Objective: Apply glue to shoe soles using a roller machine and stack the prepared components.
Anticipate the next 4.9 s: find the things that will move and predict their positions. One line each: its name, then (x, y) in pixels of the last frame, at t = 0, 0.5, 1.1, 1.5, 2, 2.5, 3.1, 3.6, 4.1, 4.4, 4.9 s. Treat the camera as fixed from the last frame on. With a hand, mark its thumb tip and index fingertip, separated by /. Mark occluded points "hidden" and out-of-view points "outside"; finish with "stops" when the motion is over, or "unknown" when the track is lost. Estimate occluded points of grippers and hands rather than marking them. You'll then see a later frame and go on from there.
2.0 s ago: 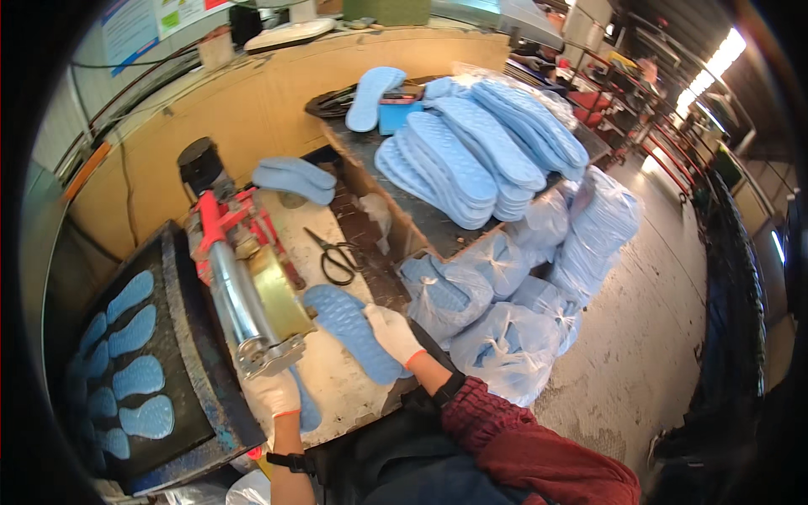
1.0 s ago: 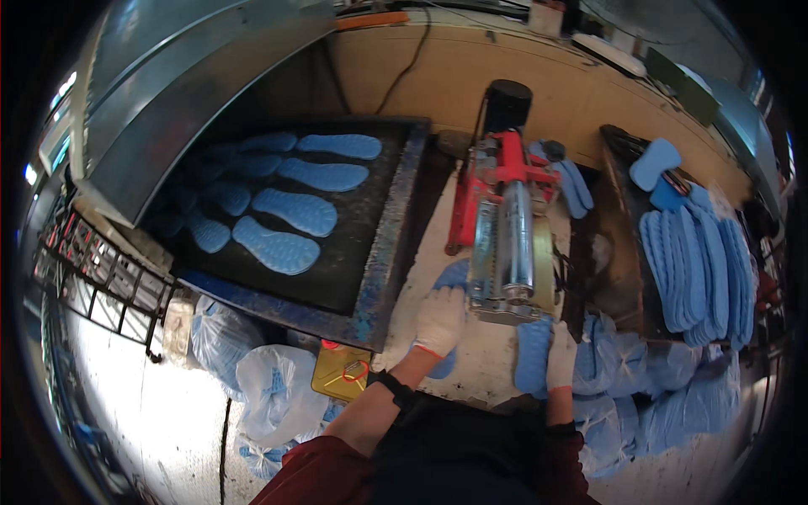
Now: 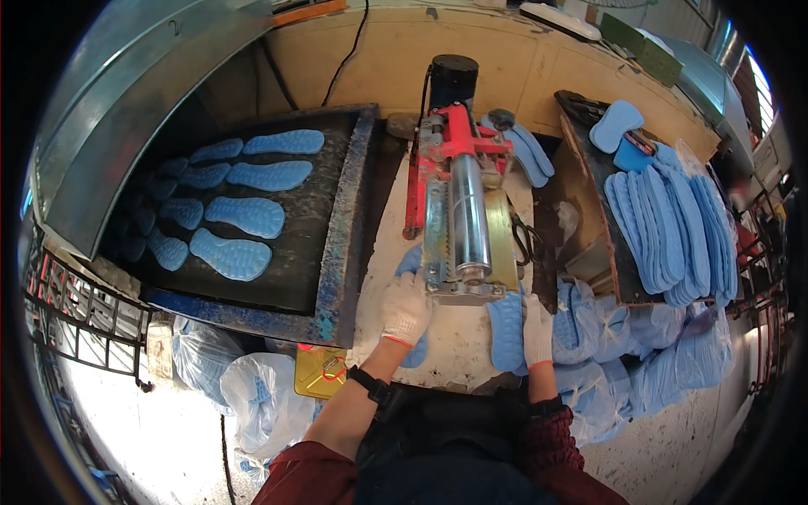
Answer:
blue textured shoe sole: (525, 344) (525, 344) (525, 344) (525, 344) (525, 344) (507, 319) (520, 306) (490, 228) (445, 236) (396, 295) (317, 259)
blue textured shoe sole: (506, 327) (505, 325) (473, 368) (526, 273) (494, 393) (411, 331) (399, 317) (399, 317) (399, 317) (405, 320) (413, 324)
left hand: (430, 297)/(418, 266) (424, 297)/(411, 279) (457, 325)/(459, 310) (435, 327)/(438, 315) (462, 382)/(465, 350) (392, 313)/(385, 291) (363, 366)/(360, 346) (381, 304)/(382, 245) (394, 242)/(401, 218) (374, 284)/(403, 277) (290, 257)/(312, 243)
right hand: (533, 297)/(519, 302) (530, 295)/(514, 299) (472, 325)/(472, 304) (547, 293)/(539, 254) (487, 375)/(472, 348) (497, 313)/(522, 283) (519, 308)/(519, 287) (542, 257)/(540, 225) (513, 304)/(507, 298) (420, 326)/(422, 312) (459, 303)/(457, 296)

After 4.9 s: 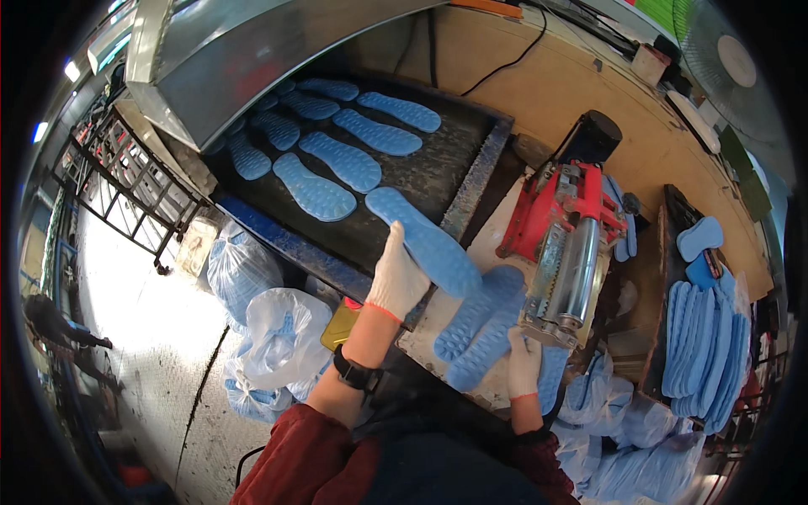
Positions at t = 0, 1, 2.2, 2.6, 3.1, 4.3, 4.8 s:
blue textured shoe sole: (423, 242) (423, 250) (423, 250) (405, 238) (400, 223) stops
blue textured shoe sole: (490, 338) (619, 291) (437, 189) (427, 185) stops
blue textured shoe sole: (553, 376) (553, 376) hidden (543, 381) (610, 285) (486, 318) (468, 154)
blue textured shoe sole: (470, 316) (470, 316) (470, 316) (470, 316) (470, 316) hidden (538, 365)
left hand: (396, 227)/(420, 224) (555, 252)/(559, 208) (406, 171)/(429, 177) (475, 302)/(476, 235) (505, 299)/(505, 237) (472, 282)/(497, 295) (446, 127)/(461, 133)
right hand: (516, 331)/(515, 323) (613, 332)/(620, 320) (546, 349)/(558, 345) (548, 354)/(574, 342) (613, 318)/(622, 292) (484, 312)/(485, 301) (558, 347)/(562, 331)

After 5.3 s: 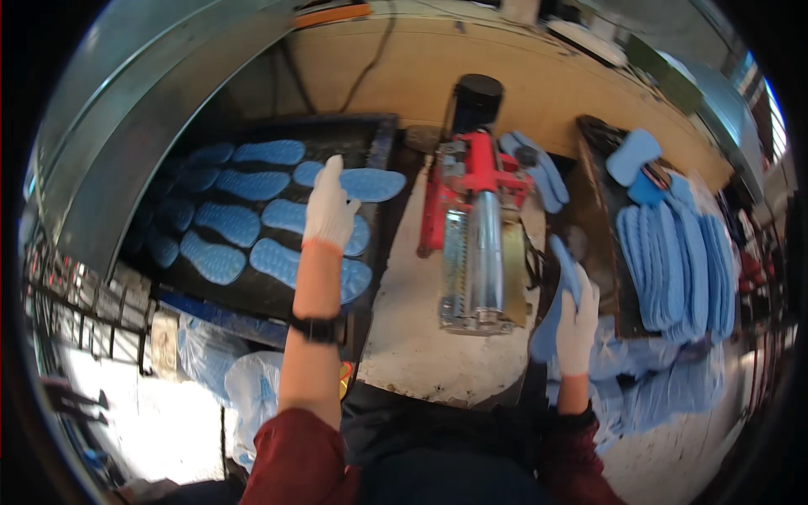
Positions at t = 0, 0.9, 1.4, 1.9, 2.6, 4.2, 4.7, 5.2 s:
blue textured shoe sole: (352, 182) (331, 176) stops
blue textured shoe sole: (559, 297) (466, 262) (366, 268) (352, 142) (350, 146) hidden hidden hidden
translucent plastic bag of soles: (603, 409) (603, 409) (603, 409) (603, 409) (603, 409) (569, 420) (550, 424) (552, 421)
left hand: (342, 186)/(338, 165) (414, 250)/(419, 221) (333, 213)/(378, 212) (325, 123)/(348, 125) (393, 191)/(383, 143) (517, 399)/(509, 390) (565, 422)/(551, 422) (579, 495)/(582, 492)
right hand: (569, 294)/(574, 269) (513, 307)/(511, 296) (498, 339)/(500, 328) (504, 359)/(507, 346) (483, 339)/(487, 324) (568, 420)/(569, 421) (518, 429)/(518, 428) (521, 421)/(522, 415)

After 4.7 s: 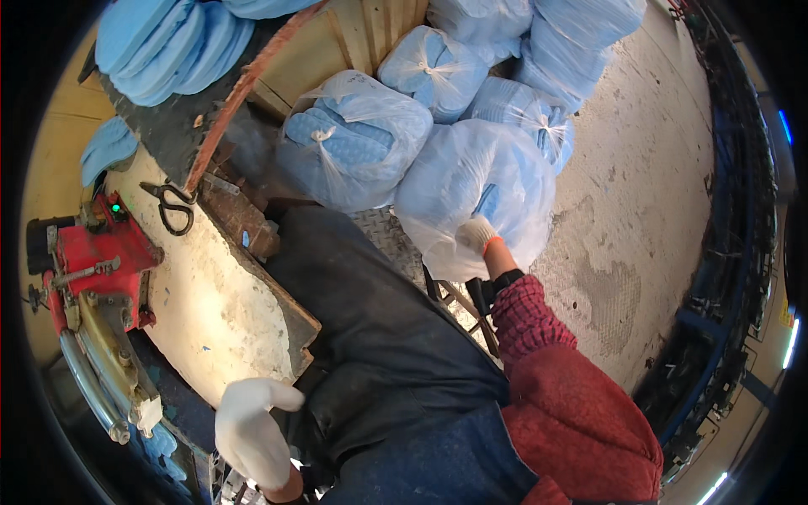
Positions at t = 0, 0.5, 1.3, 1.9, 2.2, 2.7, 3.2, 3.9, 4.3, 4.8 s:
stack of blue shoe soles: hidden hidden (463, 208) (468, 201) (470, 196) (486, 195) (427, 260) (304, 363) (283, 379) (297, 424)
left hand: (257, 437)/(286, 405) (455, 485)/(468, 466) (392, 208)/(391, 188) (394, 214)/(392, 198) (394, 208)/(390, 197) (403, 205)/(398, 193) (443, 283)/(423, 231) (345, 390)/(274, 313) (327, 416)/(262, 337) (317, 474)/(264, 387)
right hand: (455, 234)/(456, 231) (447, 225)/(443, 217) (451, 211)/(461, 224) (483, 189)/(475, 200) (486, 185)/(473, 191) (501, 186)/(481, 191) (466, 338)/(447, 290) (360, 296)/(358, 294) (331, 351)/(319, 326) (167, 6)/outside

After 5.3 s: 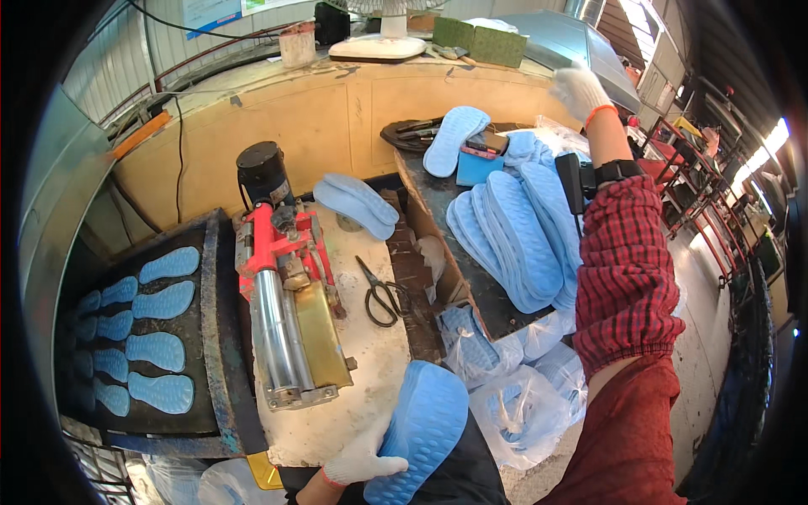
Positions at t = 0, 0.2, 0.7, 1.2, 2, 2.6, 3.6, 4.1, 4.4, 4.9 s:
stack of blue shoe soles: (419, 429) (416, 425) (388, 376) (351, 382) (371, 376) (371, 376) (371, 376) (372, 393) (372, 403) (381, 398)
stack of blue shoe soles: (510, 394) (510, 394) (510, 394) (510, 394) (510, 394) (505, 406) (592, 442) outside (260, 484) (276, 416)
left hand: (409, 463)/(403, 404) (406, 453)/(404, 399) (382, 381)/(388, 356) (336, 388)/(309, 358) (381, 399)/(387, 370) (379, 401)/(385, 370) (423, 435)/(422, 402) (363, 503)/(286, 460) (302, 459)/(243, 431) (326, 395)/(289, 366)
right hand: (555, 75)/(552, 71) (573, 68)/(565, 62) (508, 333)/(493, 323) (379, 387)/(398, 357) (503, 401)/(507, 401) (498, 390)/(499, 387) (572, 457)/(578, 417) (385, 484)/(372, 441) (355, 405)/(352, 387) (353, 397)/(349, 384)

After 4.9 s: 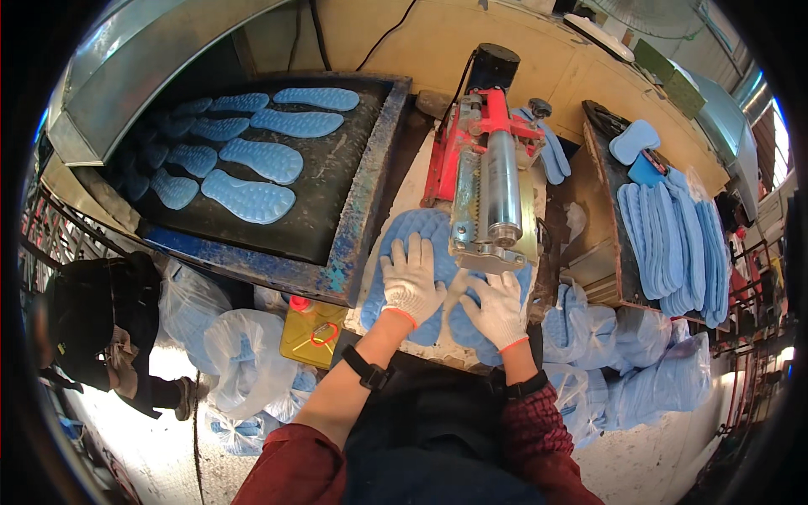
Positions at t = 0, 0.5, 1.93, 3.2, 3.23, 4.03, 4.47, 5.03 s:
stack of blue shoe soles: (486, 313) (494, 297) stops
left hand: (439, 285)/(422, 241) (443, 277)/(423, 240) (431, 273)/(415, 236) (367, 141)/(367, 134) (370, 142)/(369, 135) (417, 173)/(415, 171) (419, 170)/(417, 166) (417, 163)/(414, 156)
right hand: (468, 298)/(473, 284) (534, 335)/(535, 325) (640, 444)/(593, 425) (472, 280)/(483, 262) (472, 281)/(483, 263) (485, 291)/(495, 272) stops

